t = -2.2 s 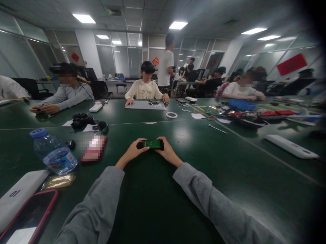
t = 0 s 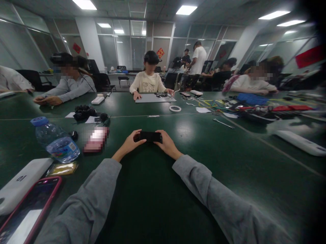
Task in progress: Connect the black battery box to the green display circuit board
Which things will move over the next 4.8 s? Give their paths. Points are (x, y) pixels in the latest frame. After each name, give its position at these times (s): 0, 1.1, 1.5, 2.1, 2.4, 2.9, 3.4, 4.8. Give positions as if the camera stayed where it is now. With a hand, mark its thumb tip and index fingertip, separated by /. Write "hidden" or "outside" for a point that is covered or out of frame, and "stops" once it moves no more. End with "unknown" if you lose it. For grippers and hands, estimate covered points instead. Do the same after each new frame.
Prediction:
black battery box: (149, 137) (159, 127) (163, 129) (161, 131) (161, 131) stops
right hand: (155, 142)/(156, 133) (162, 133)/(166, 124) (165, 132)/(170, 127) (162, 134)/(167, 128) (163, 134)/(166, 128) (162, 133)/(166, 130) (165, 131)/(167, 130) (161, 134)/(162, 129)

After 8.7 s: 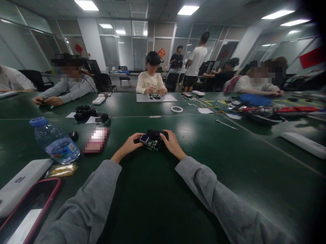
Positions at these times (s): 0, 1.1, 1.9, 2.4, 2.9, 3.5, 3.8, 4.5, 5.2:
black battery box: (157, 135) (159, 134) (154, 131) (152, 135) (148, 139) (148, 140) (147, 140) (147, 136) (148, 138)
left hand: (144, 144)/(145, 135) (144, 144)/(145, 135) (144, 144)/(144, 135) (144, 145)/(145, 134) (143, 147)/(143, 131) (144, 148)/(142, 130) (145, 148)/(143, 130) (138, 140)/(142, 128) (139, 135)/(139, 132)
right hand: (162, 135)/(163, 131) (162, 138)/(164, 130) (159, 138)/(160, 129) (158, 139)/(157, 132) (153, 144)/(153, 135) (152, 148)/(154, 139) (150, 149)/(153, 139) (155, 141)/(154, 131) (151, 146)/(152, 135)

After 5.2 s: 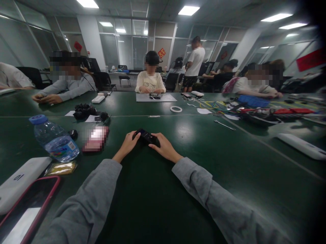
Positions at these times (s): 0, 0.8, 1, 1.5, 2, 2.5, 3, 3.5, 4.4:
black battery box: (148, 137) (147, 139) (147, 139) (148, 143) (155, 141) (157, 140) stops
left hand: (139, 134)/(139, 132) (142, 143)/(141, 131) (143, 146)/(143, 133) (142, 138)/(142, 132) (143, 140)/(143, 131) (141, 136)/(142, 132) (142, 138)/(141, 132) stops
right hand: (150, 145)/(152, 134) (153, 145)/(153, 134) (153, 146)/(153, 135) (153, 147)/(150, 138) (151, 147)/(153, 133) (152, 146)/(153, 135) (154, 142)/(156, 133) (156, 140)/(155, 135) (157, 139)/(156, 134)

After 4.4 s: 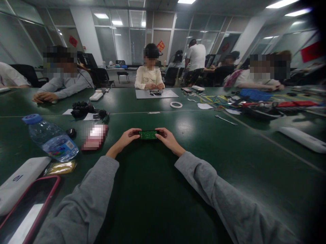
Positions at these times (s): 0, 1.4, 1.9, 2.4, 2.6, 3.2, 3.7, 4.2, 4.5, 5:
green display circuit board: (148, 136) (147, 135) (148, 135) (146, 139) (145, 139) (143, 136) (143, 136) (142, 136) (140, 137) (138, 137)
black battery box: (156, 134) (157, 136) (157, 136) (150, 135) (148, 134) (148, 132) (154, 130) stops
left hand: (139, 136)/(141, 130) (139, 132)/(141, 128) (139, 134)/(140, 127) (140, 138)/(140, 130) (140, 137)/(136, 130) (138, 135)/(137, 135) (136, 134)/(135, 134) (134, 136)/(132, 136) (132, 137)/(131, 138) (131, 137)/(130, 137)
right hand: (157, 135)/(156, 130) (153, 141)/(154, 132) (153, 141)/(154, 131) (150, 146)/(151, 132) (154, 139)/(151, 131) (153, 141)/(149, 131) (158, 134)/(156, 127) (159, 133)/(158, 127) (161, 131)/(159, 126) (165, 129)/(161, 127)

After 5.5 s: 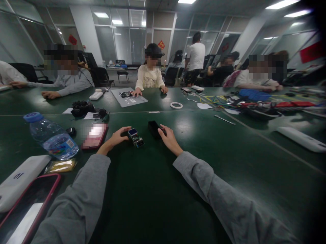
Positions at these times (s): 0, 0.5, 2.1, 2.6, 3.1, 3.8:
green display circuit board: (135, 138) (136, 138) (135, 137) (135, 138) (136, 136) (151, 138)
left hand: (129, 138)/(132, 127) (130, 138)/(133, 129) (129, 138)/(131, 132) (129, 138)/(131, 132) (132, 138)/(134, 135) (148, 137)/(148, 129)
right hand: (160, 130)/(160, 125) (157, 137)/(160, 126) unknown

